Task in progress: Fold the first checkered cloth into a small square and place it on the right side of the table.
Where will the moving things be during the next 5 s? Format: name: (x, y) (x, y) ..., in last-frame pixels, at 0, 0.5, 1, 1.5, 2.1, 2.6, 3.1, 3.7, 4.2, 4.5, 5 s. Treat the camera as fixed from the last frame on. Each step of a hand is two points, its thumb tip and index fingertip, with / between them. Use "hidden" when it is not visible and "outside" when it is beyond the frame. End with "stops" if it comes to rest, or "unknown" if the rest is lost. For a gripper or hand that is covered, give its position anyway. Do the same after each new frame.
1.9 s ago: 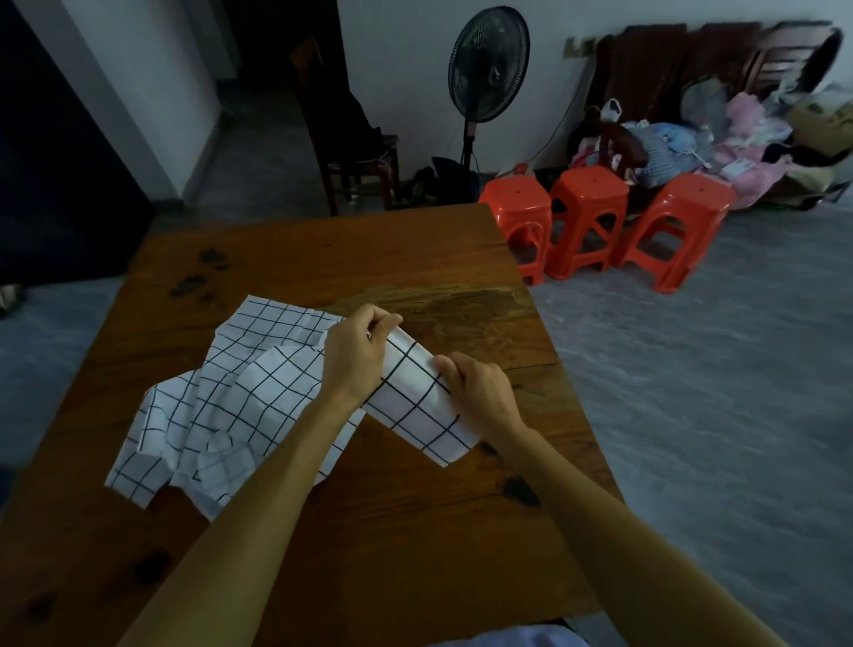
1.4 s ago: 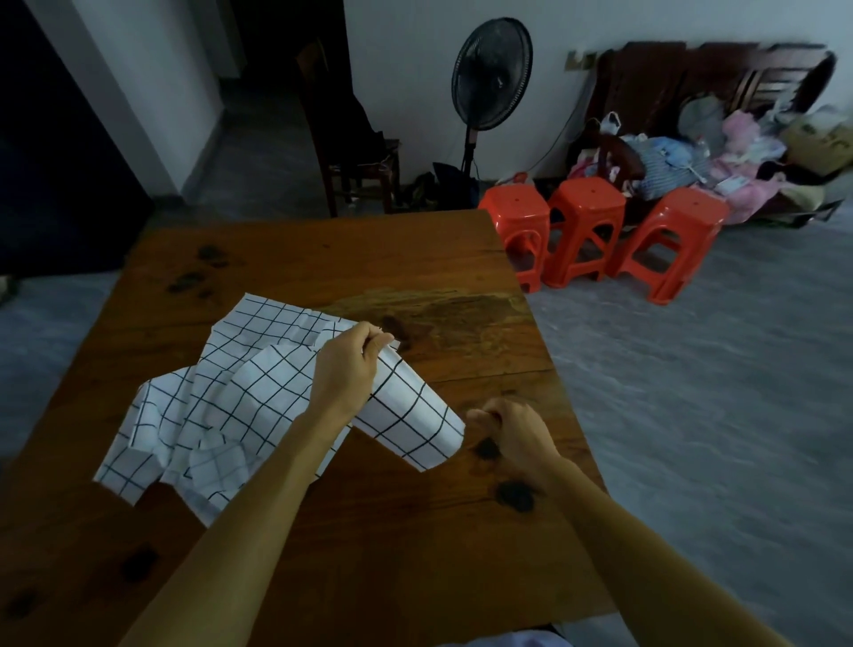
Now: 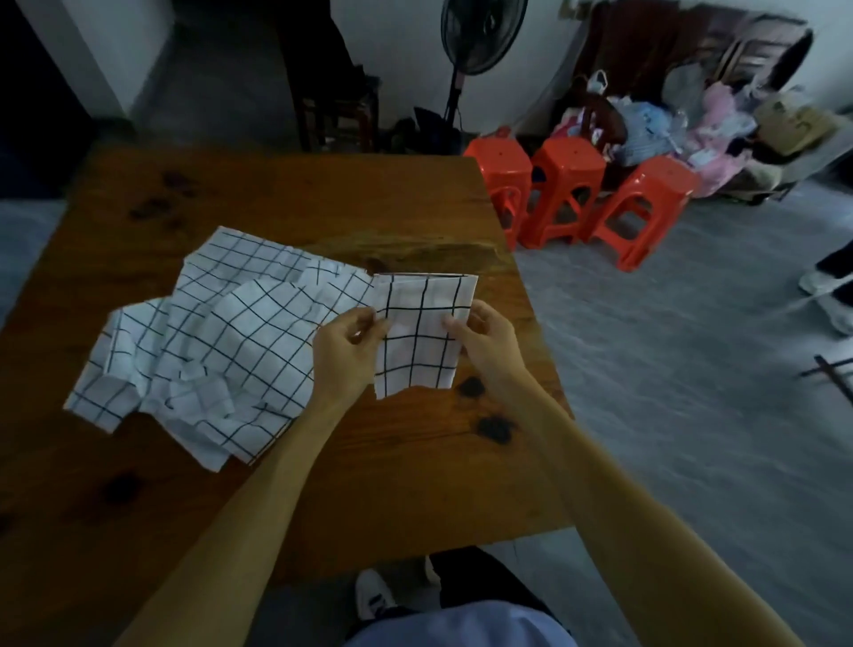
white checkered cloth: (420, 334) (479, 356) (721, 399) (753, 352) (688, 225) (641, 155) (578, 109) (471, 82) (406, 84) (412, 127) (409, 185)
left hand: (389, 319)/(385, 320) (454, 335)/(446, 323) (712, 383)/(701, 362) (761, 332)/(759, 314) (684, 210)/(685, 198) (639, 144)/(635, 139) (575, 98)/(573, 94) (467, 73)/(464, 72) (411, 69)/(403, 73) (424, 119)/(419, 136) (426, 188)/(422, 200)
right hand: (447, 316)/(445, 306) (510, 342)/(509, 331) (765, 397)/(760, 378) (793, 345)/(783, 328) (711, 215)/(707, 208) (657, 142)/(658, 136) (588, 96)/(585, 93) (473, 66)/(470, 67) (401, 74)/(393, 74) (397, 113)/(389, 114) (389, 171)/(380, 179)

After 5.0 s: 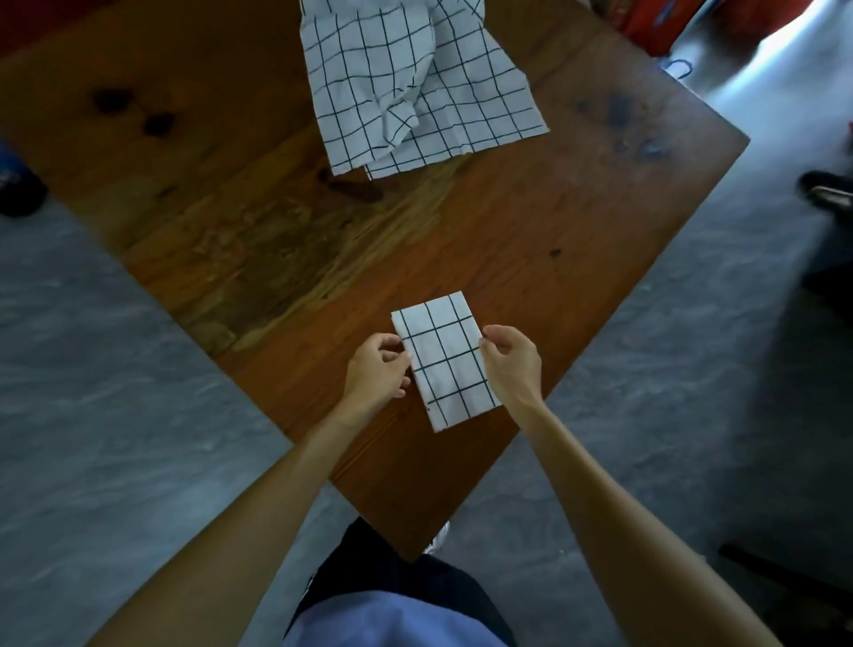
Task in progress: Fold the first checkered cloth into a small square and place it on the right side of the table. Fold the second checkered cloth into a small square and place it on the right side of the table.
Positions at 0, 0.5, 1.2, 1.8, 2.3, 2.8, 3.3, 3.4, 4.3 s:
white checkered cloth: (446, 360) (447, 342) stops
left hand: (406, 349)/(398, 336) (362, 312)/(348, 290) outside outside outside outside outside outside outside
right hand: (484, 337)/(486, 324) (431, 277)/(424, 262) outside outside outside outside outside outside outside

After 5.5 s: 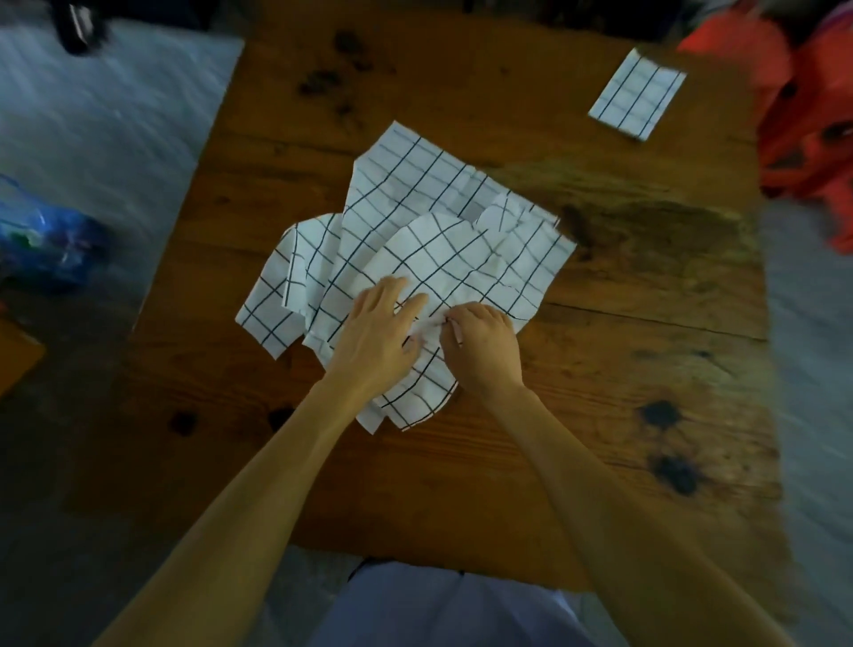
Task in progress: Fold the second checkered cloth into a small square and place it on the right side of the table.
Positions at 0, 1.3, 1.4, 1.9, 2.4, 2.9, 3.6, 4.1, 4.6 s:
white checkered cloth: (446, 296) (647, 388) (680, 399) (617, 482) (754, 499) (827, 450) outside (789, 385) (686, 457)
left hand: (419, 336)/(418, 295) (754, 335)/(730, 323) (788, 339)/(762, 334) outside/(841, 436) outside outside outside (720, 363)/(741, 345) (618, 505)/(609, 491)
right hand: (451, 325)/(447, 320) outside outside outside outside outside outside outside (823, 529)/(817, 519)

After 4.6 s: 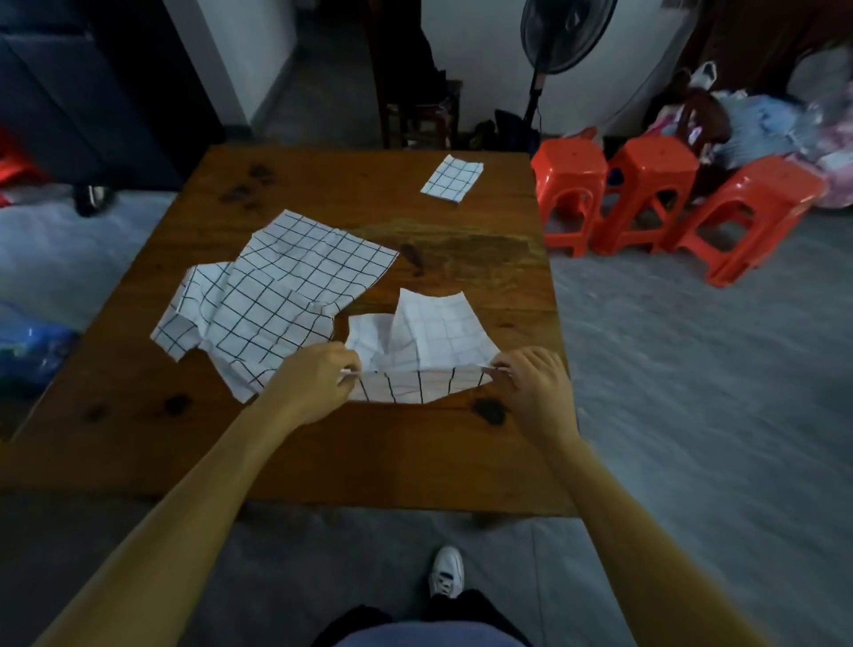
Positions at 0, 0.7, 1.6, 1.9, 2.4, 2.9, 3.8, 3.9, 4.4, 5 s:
white checkered cloth: (420, 350) (413, 416) (433, 374) (426, 378) stops
left hand: (357, 370)/(359, 368) (328, 466)/(339, 459) (389, 338)/(385, 315) (398, 385)/(389, 359) (397, 392)/(382, 367) (393, 391)/(377, 368) (399, 392)/(383, 364) stops
right hand: (490, 368)/(497, 369) (500, 486)/(501, 481) (483, 330)/(494, 313) (444, 389)/(453, 364) (440, 403)/(458, 377) (442, 404)/(459, 380) (430, 401)/(448, 371) (430, 401)/(448, 371) (409, 394)/(414, 369) (398, 392)/(403, 363)

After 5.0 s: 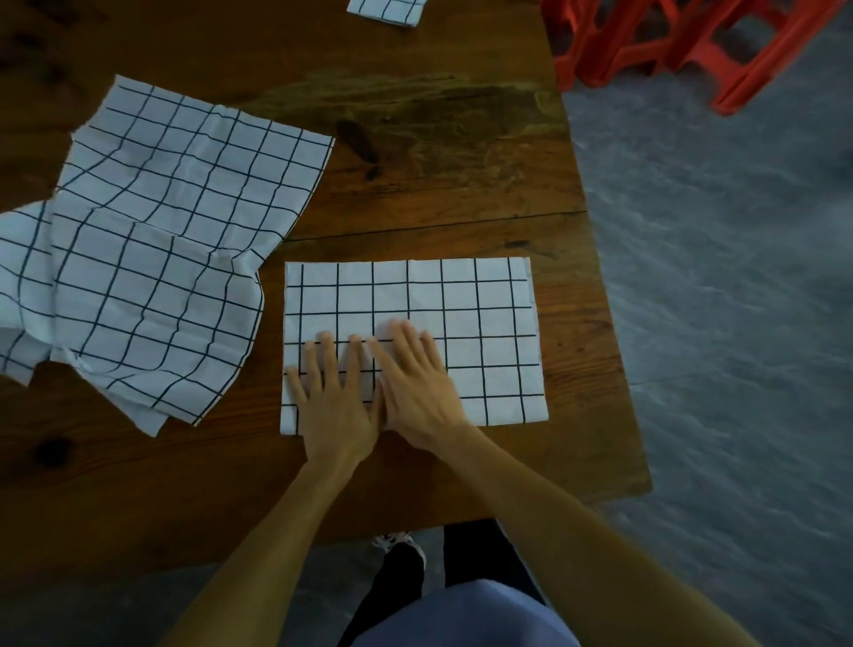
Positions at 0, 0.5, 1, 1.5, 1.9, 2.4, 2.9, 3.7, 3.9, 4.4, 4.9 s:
white checkered cloth: (412, 344) (412, 344) (412, 344) (412, 344) (414, 342) (414, 344) (415, 347) (400, 353) (392, 396) (367, 364) (347, 354)
left hand: (382, 381)/(349, 337) (379, 377)/(350, 337) (380, 377)/(351, 337) (388, 385)/(361, 337) (403, 427)/(395, 416) (404, 417)/(398, 416) (399, 400)/(399, 394) (357, 306)/(374, 265) (343, 308)/(360, 277) (248, 357)/(264, 335) (224, 297)/(249, 286)
right hand: (378, 377)/(376, 332) (465, 372)/(464, 329) (477, 369)/(478, 328) (430, 405)/(425, 381) (427, 425)/(429, 411) (418, 429)/(426, 409) (432, 407)/(435, 389) (459, 319)/(389, 332) (461, 334)/(399, 328) (418, 248)/(404, 260) (358, 296)/(380, 278)

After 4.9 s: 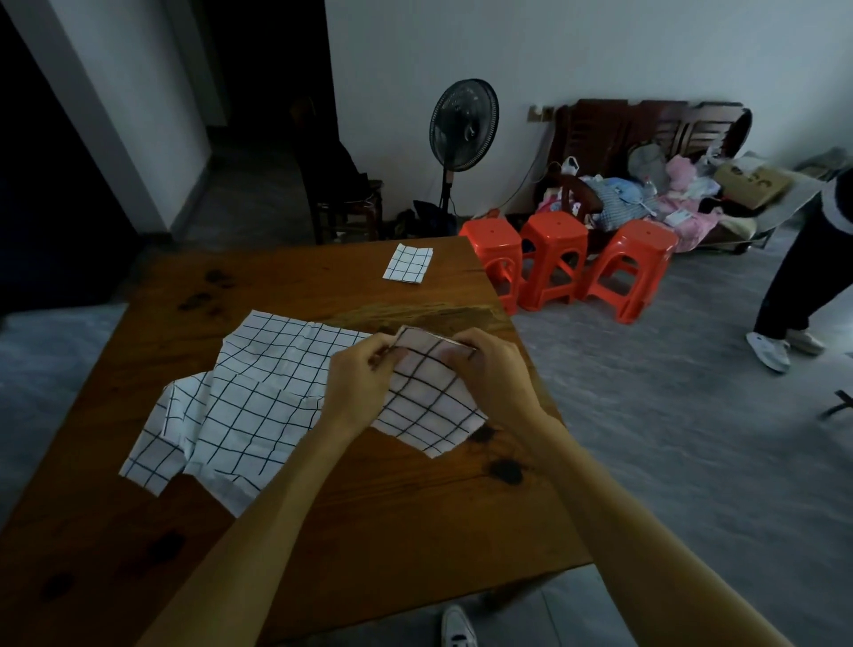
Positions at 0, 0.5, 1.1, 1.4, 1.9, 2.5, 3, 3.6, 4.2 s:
white checkered cloth: (426, 394) (434, 390) (441, 387) (437, 392) (435, 387) (440, 364) (442, 379) (486, 352) (463, 364)
left hand: (403, 348)/(409, 346) (395, 348)/(398, 344) (396, 348)/(401, 340) (408, 349)/(415, 341) (406, 349)/(405, 338) (377, 383)/(379, 378) (441, 331)/(441, 319) (395, 385)/(397, 388) (390, 395)/(398, 396)
right hand: (443, 349)/(448, 346) (468, 345)/(474, 331) (479, 349)/(486, 328) (460, 355)/(461, 326) (439, 328)/(437, 318) (464, 282)/(456, 287) (443, 322)/(433, 326) (491, 294)/(481, 296) (489, 295)/(479, 292)

